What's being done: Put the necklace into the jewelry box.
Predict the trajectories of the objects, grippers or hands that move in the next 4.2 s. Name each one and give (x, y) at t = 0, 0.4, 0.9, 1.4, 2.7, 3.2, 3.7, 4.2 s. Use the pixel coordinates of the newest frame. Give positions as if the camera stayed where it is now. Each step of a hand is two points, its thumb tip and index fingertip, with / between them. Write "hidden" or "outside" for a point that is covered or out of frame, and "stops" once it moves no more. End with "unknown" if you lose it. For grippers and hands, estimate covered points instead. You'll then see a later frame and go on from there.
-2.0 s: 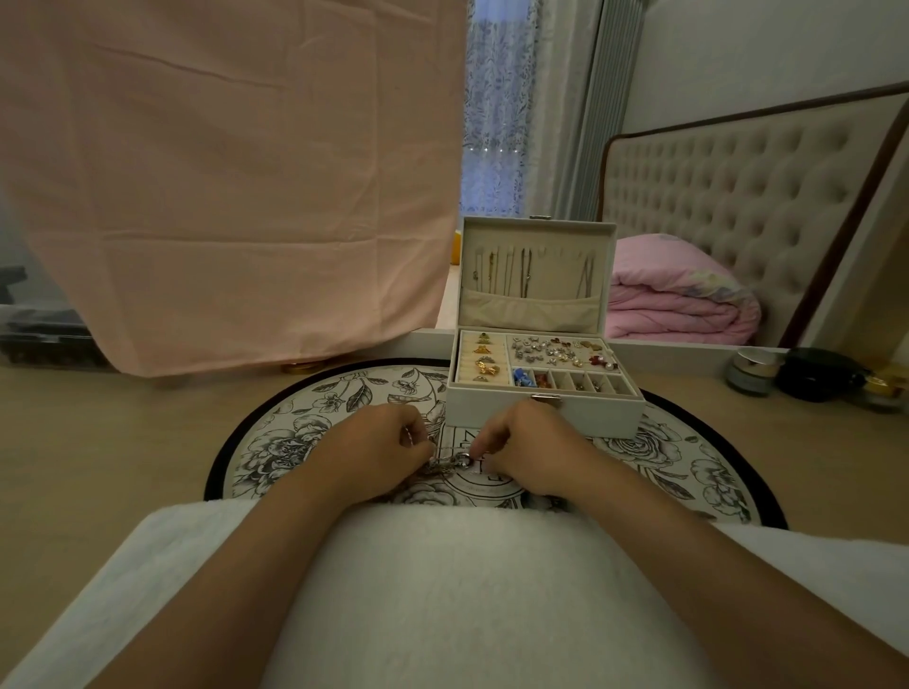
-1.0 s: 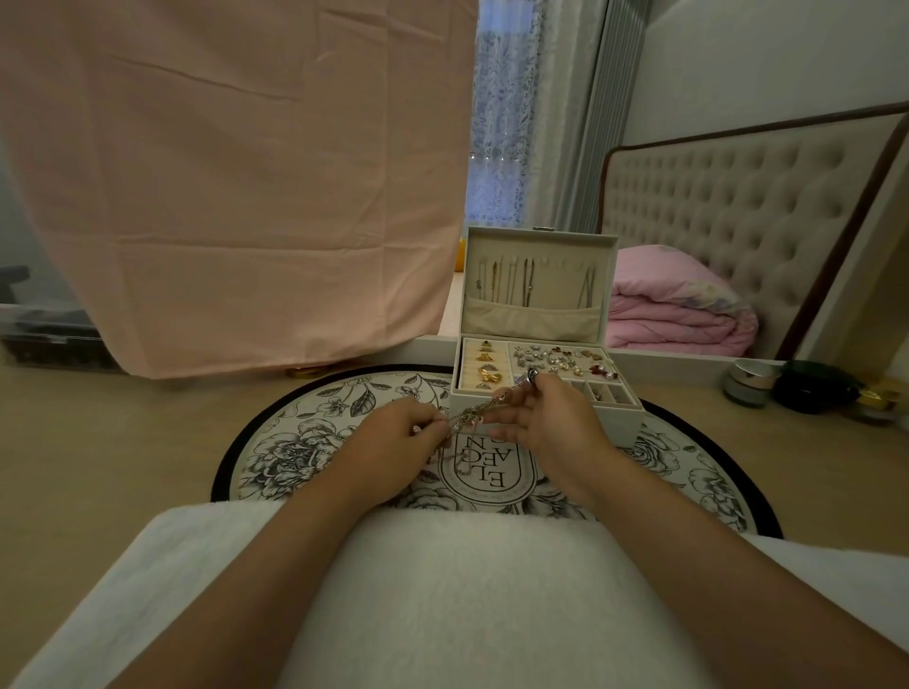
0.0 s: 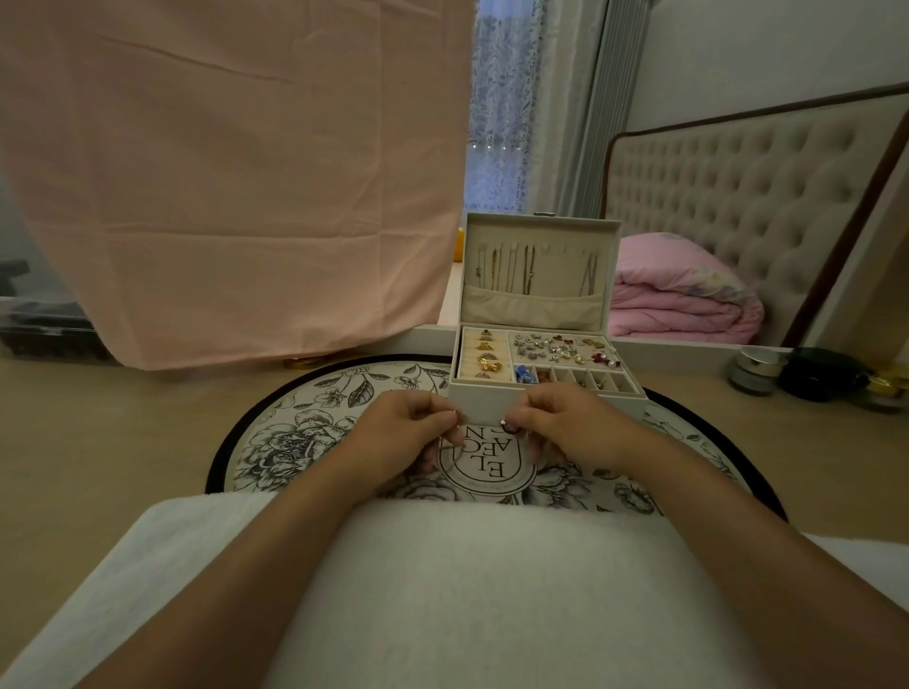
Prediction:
tangled chain necklaces with pendants: (462, 433) (462, 454) (466, 444) (470, 439) (477, 413) (471, 404) (446, 426) (437, 436)
left hand: (450, 415)/(462, 420) (471, 426)/(470, 436) (468, 409)/(452, 435) (464, 425)/(469, 436) (466, 412)/(479, 428) (460, 408)/(467, 422) (447, 405)/(473, 408) (442, 404)/(449, 414)
right hand: (506, 411)/(510, 432) (507, 449)/(490, 425) (486, 423)/(484, 441) (497, 410)/(481, 422) (490, 409)/(482, 419) (494, 385)/(483, 401) (491, 377)/(483, 393) (500, 408)/(474, 417)

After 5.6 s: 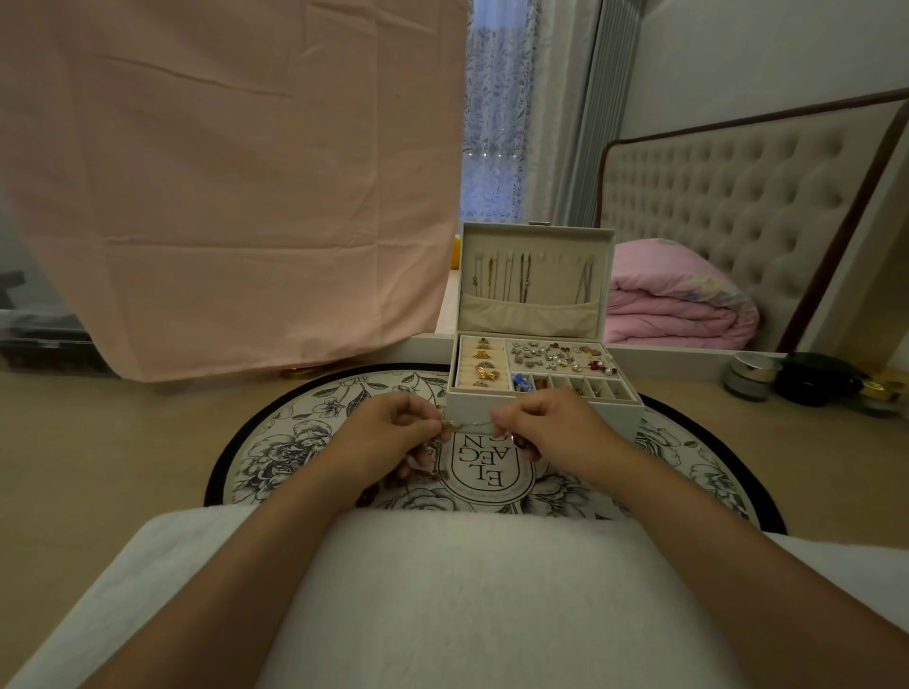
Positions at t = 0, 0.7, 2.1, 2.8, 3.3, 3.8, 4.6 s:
tangled chain necklaces with pendants: (446, 438) (458, 449) (466, 442) (471, 450) (468, 447) (471, 445) (481, 486)
left hand: (435, 423)/(438, 423) (449, 426)/(452, 438) (459, 420)/(479, 432) (454, 389)/(455, 423) (469, 401)/(484, 415) (473, 411)/(459, 436) (471, 493)/(471, 495)
right hand: (492, 407)/(491, 433) (508, 443)/(527, 459) (485, 405)/(476, 434) (489, 466)/(493, 446) (470, 416)/(468, 422) (478, 414)/(486, 435) (517, 473)/(497, 484)

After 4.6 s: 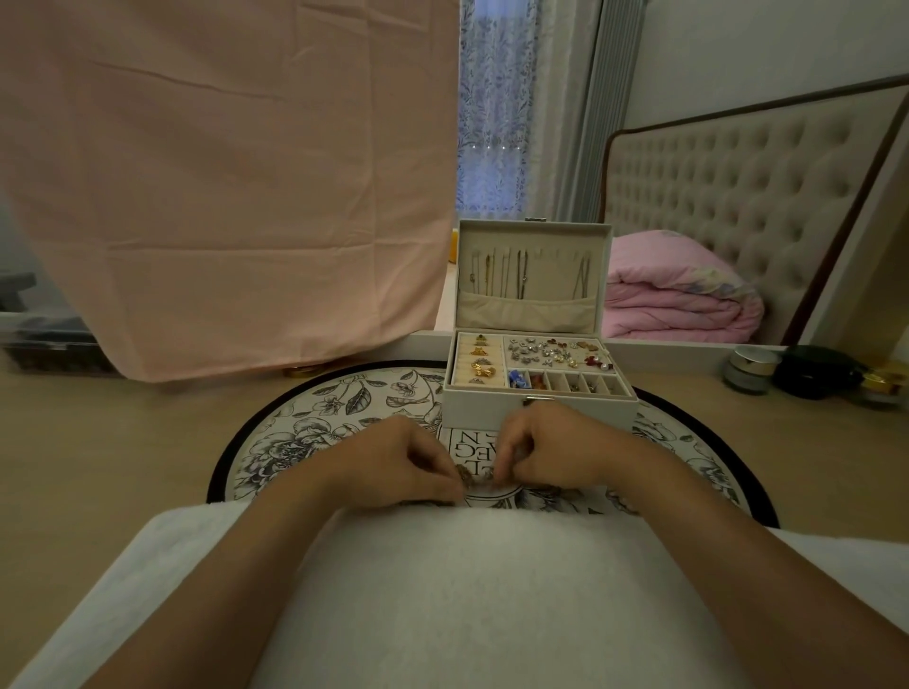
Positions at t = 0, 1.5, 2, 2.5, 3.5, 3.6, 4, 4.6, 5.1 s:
tangled chain necklaces with pendants: (474, 482) (483, 467) (476, 464) (495, 435) (477, 460) (481, 462) (479, 460) (504, 448) (479, 443)
left hand: (464, 489)/(464, 490) (476, 453)/(477, 462) (467, 446)/(469, 450) (459, 407)/(454, 424) (399, 438)/(385, 436) (391, 438)/(401, 416) (473, 452)/(481, 440) (421, 402)/(428, 416) (472, 424)/(494, 417)
right hand: (511, 469)/(490, 480) (497, 453)/(483, 445) (476, 433)/(478, 440) (504, 374)/(490, 395) (493, 425)/(484, 422) (499, 426)/(483, 428) (481, 477)/(485, 460) (535, 408)/(514, 423) (477, 418)/(480, 392)

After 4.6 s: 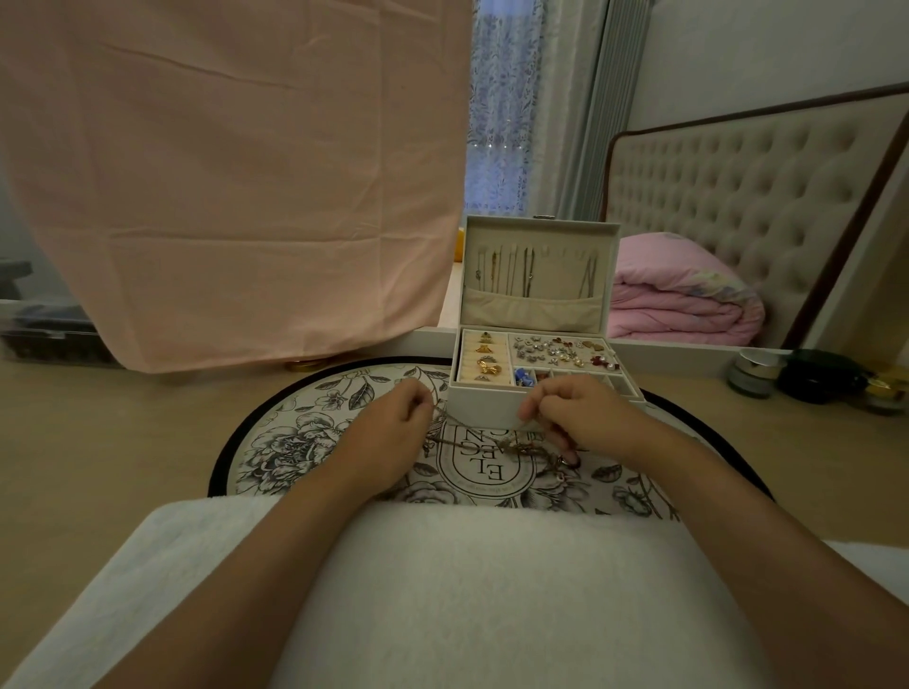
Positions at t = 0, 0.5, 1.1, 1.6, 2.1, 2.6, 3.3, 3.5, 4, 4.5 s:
tangled chain necklaces with pendants: (511, 446) (486, 440) (486, 445) (521, 446) (502, 458) (477, 443) (508, 427) (511, 427) (492, 440) (473, 461)
left hand: (428, 398)/(435, 413) (480, 421)/(502, 415) (477, 407)/(483, 393) (439, 461)/(435, 450) (468, 443)/(475, 423) (458, 420)/(461, 429) (452, 393)/(449, 415) (464, 405)/(468, 406) (447, 397)/(462, 405) (381, 413)/(392, 392)
right hand: (542, 407)/(521, 421) (484, 415)/(488, 390) (485, 431)/(467, 396) (543, 359)/(530, 370) (525, 440)/(553, 455) (490, 434)/(486, 439) (510, 361)/(494, 393) (505, 366)/(488, 395) (507, 370)/(497, 378) (507, 484)/(512, 473)

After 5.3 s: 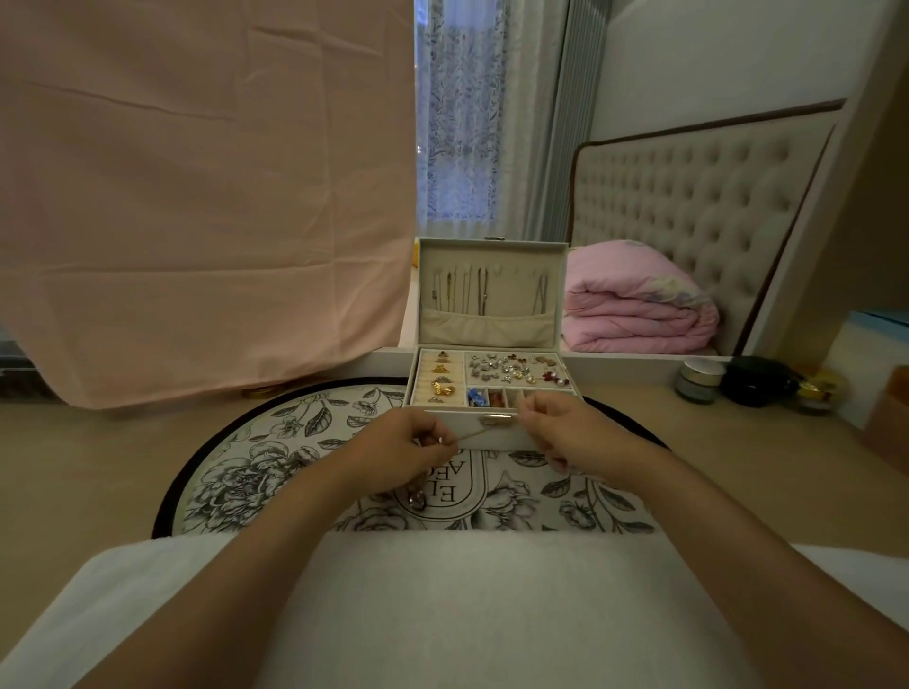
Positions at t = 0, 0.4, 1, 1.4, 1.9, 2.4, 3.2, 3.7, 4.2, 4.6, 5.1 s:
tangled chain necklaces with pendants: (429, 462) (488, 463) (477, 456) (487, 457) (476, 445) (482, 466) (486, 462) (480, 468) (475, 460) (483, 465) (473, 454)
left hand: (453, 448)/(457, 448) (481, 463)/(496, 457) (489, 472)/(496, 435) (487, 441)/(491, 444) (464, 405)/(476, 427) (473, 456)/(505, 443) (488, 434)/(503, 452) (488, 438)/(490, 441) (488, 415)/(492, 429) (494, 441)/(498, 444) (468, 408)/(479, 419)
right hand: (515, 415)/(522, 432) (550, 469)/(553, 482) (501, 449)/(503, 461) (505, 426)/(501, 438) (503, 445)/(495, 436) (508, 435)/(497, 436) (513, 440)/(504, 446) (490, 441)/(492, 445) (492, 440)/(492, 431) (495, 440)/(497, 443) (511, 433)/(505, 439)

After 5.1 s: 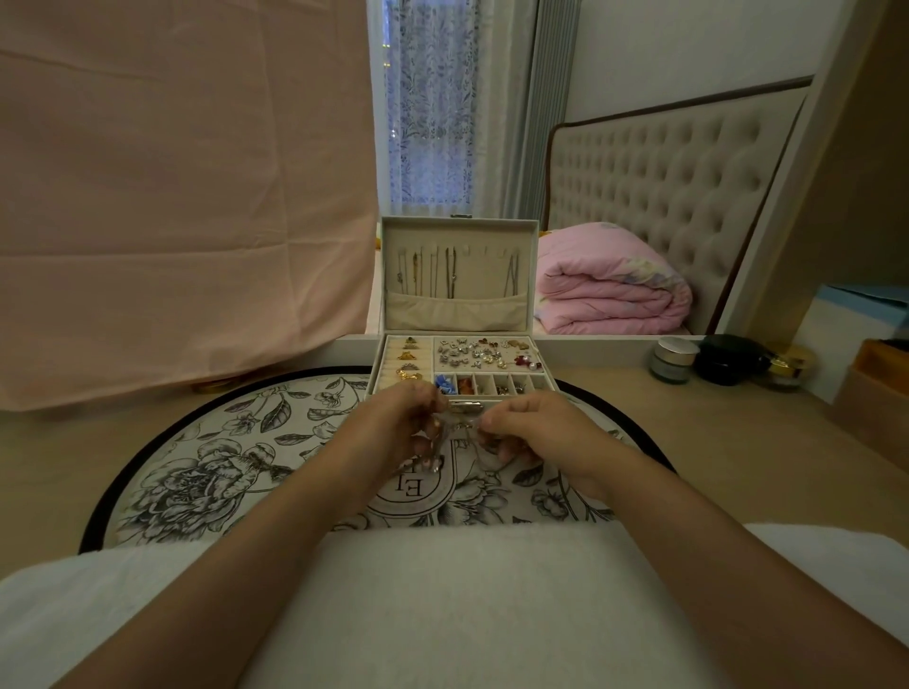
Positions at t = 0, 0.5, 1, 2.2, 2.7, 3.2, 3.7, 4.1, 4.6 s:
tangled chain necklaces with pendants: (438, 446) (446, 450) (454, 469) (455, 468) (453, 467) (462, 449) (463, 467) (455, 436) (461, 455)
left hand: (431, 397)/(442, 408) (439, 424)/(434, 430) (419, 372)/(441, 379) (386, 374)/(405, 345) (457, 414)/(456, 433) (421, 419)/(420, 441) (470, 443)/(474, 426) (454, 423)/(456, 426) (449, 433)/(457, 432)
right hand: (478, 422)/(472, 428) (500, 409)/(497, 421) (488, 420)/(504, 447) (468, 403)/(451, 412) (466, 463)/(457, 448) (485, 412)/(469, 411) (459, 433)/(440, 433) (462, 428)/(466, 416) (464, 432)/(464, 435)

